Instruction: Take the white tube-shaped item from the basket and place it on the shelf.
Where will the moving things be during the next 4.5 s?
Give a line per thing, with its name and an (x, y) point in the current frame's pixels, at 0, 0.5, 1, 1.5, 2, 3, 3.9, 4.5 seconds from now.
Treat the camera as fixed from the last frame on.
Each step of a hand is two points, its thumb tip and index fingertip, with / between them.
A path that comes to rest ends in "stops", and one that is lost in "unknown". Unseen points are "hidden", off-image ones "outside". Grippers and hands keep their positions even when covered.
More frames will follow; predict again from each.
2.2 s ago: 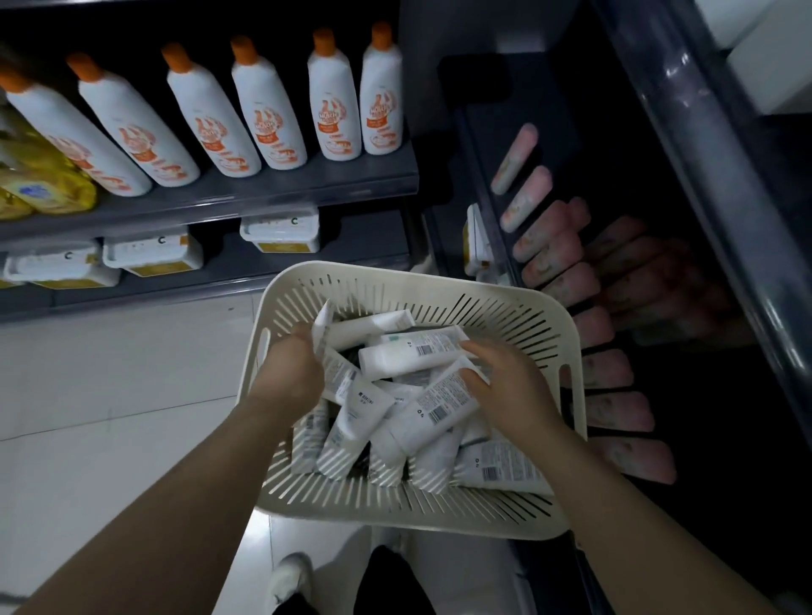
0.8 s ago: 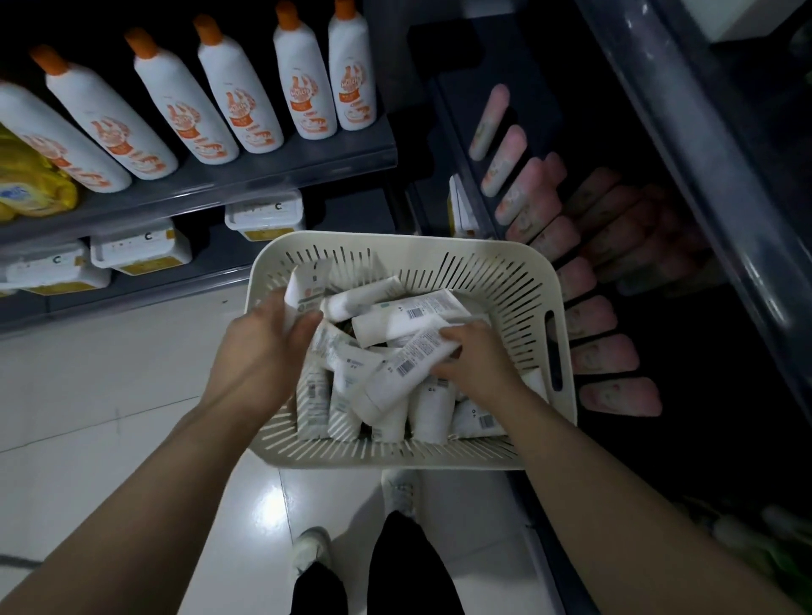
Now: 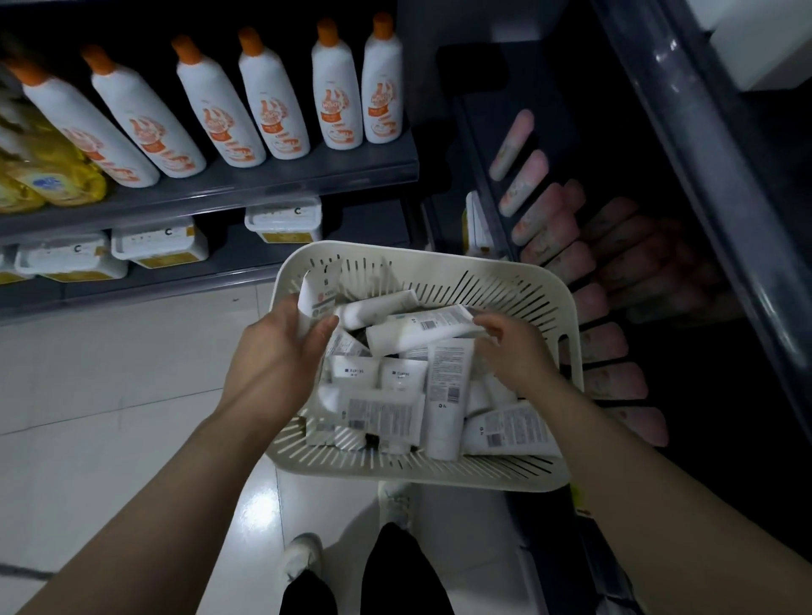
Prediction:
white tube with green leaf print: (317, 302) (197, 281) (265, 279) (325, 295) (333, 288) hidden hidden hidden
white FLORAL tube: (422, 330) (431, 324) (486, 337) (475, 354) stops
left hand: (333, 310)/(319, 312) (209, 286)/(207, 285) (278, 283)/(282, 281) (340, 298)/(329, 283) (346, 289)/(341, 286) unknown
right hand: (476, 339)/(472, 318) (331, 339)/(330, 314) (427, 356)/(430, 350) (441, 321)/(427, 308) (428, 322)/(427, 322) unknown

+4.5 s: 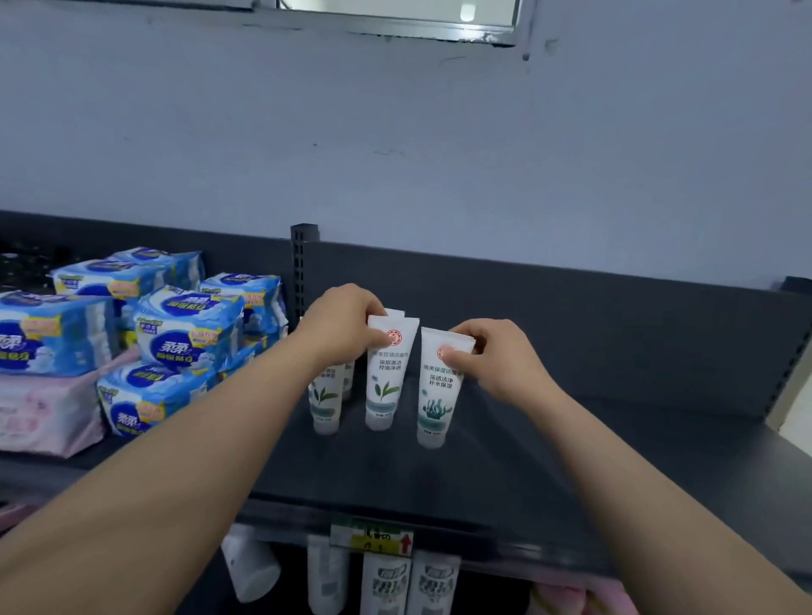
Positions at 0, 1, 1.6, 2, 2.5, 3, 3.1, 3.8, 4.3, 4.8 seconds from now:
white tube with teal seaweed print: (439, 387) (379, 376) (372, 384) (383, 384) stops
left hand: (397, 337)/(388, 322) (384, 328)/(381, 315) (340, 312)/(343, 298) (338, 323)/(334, 305) (129, 529)/(116, 511) outside outside outside outside outside
right hand: (446, 353)/(443, 347) (393, 356)/(398, 352) (383, 359)/(384, 351) (393, 345)/(399, 316) (231, 493)/(232, 437) outside outside outside outside outside

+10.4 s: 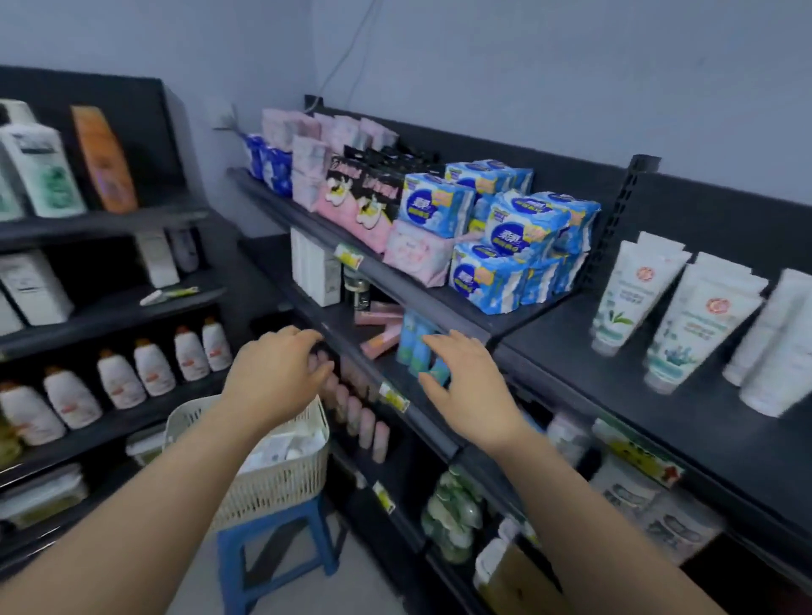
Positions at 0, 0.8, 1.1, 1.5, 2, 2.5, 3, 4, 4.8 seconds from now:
white FLORAL tube: hidden (271, 456) (271, 456) (271, 456) (264, 430) (234, 439) (220, 404) (408, 256) outside
white FLORAL tube: hidden (301, 453) (301, 453) (301, 453) (301, 453) (294, 456) (279, 414) (505, 306) outside
left hand: (334, 356)/(323, 340) (231, 403)/(227, 400) (261, 426)/(254, 419) (289, 445)/(274, 441) (264, 425)/(266, 428) (234, 419)/(237, 418) (218, 383)/(220, 378) (432, 220)/(432, 211) outside
right hand: (423, 372)/(422, 337) (295, 403)/(290, 394) (305, 412)/(302, 400) (308, 417)/(302, 406) (302, 439)/(297, 427) (305, 447)/(309, 440) (281, 405)/(291, 403) (530, 268)/(539, 277) outside

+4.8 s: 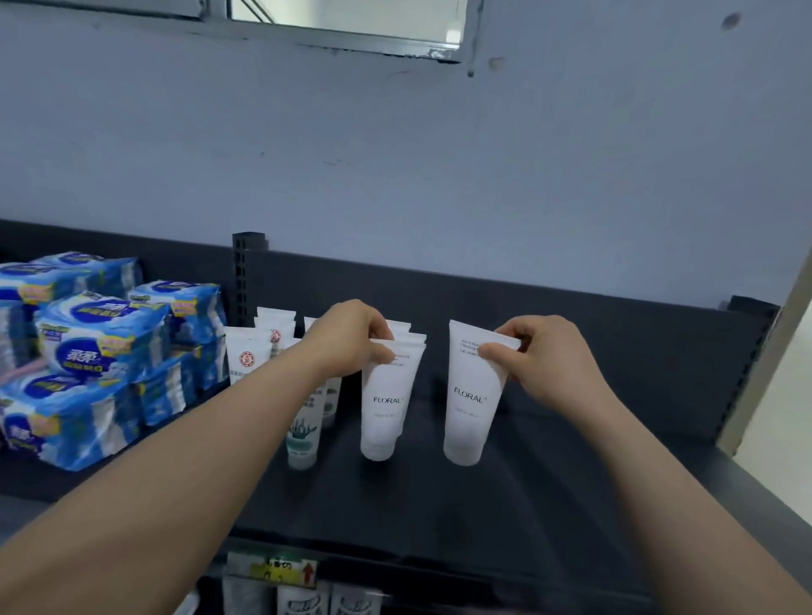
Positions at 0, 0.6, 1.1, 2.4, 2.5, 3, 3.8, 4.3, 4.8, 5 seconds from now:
white FLORAL tube: (386, 398) (378, 399) (380, 362) stops
white FLORAL tube: (473, 393) (435, 406) (378, 427) hidden hidden hidden hidden hidden hidden hidden
left hand: (396, 355)/(392, 348) (381, 359)/(384, 347) (323, 321)/(325, 299) outside outside outside outside outside outside outside
right hand: (483, 345)/(487, 349) (447, 361)/(448, 364) (386, 378)/(390, 379) outside outside outside outside outside outside outside

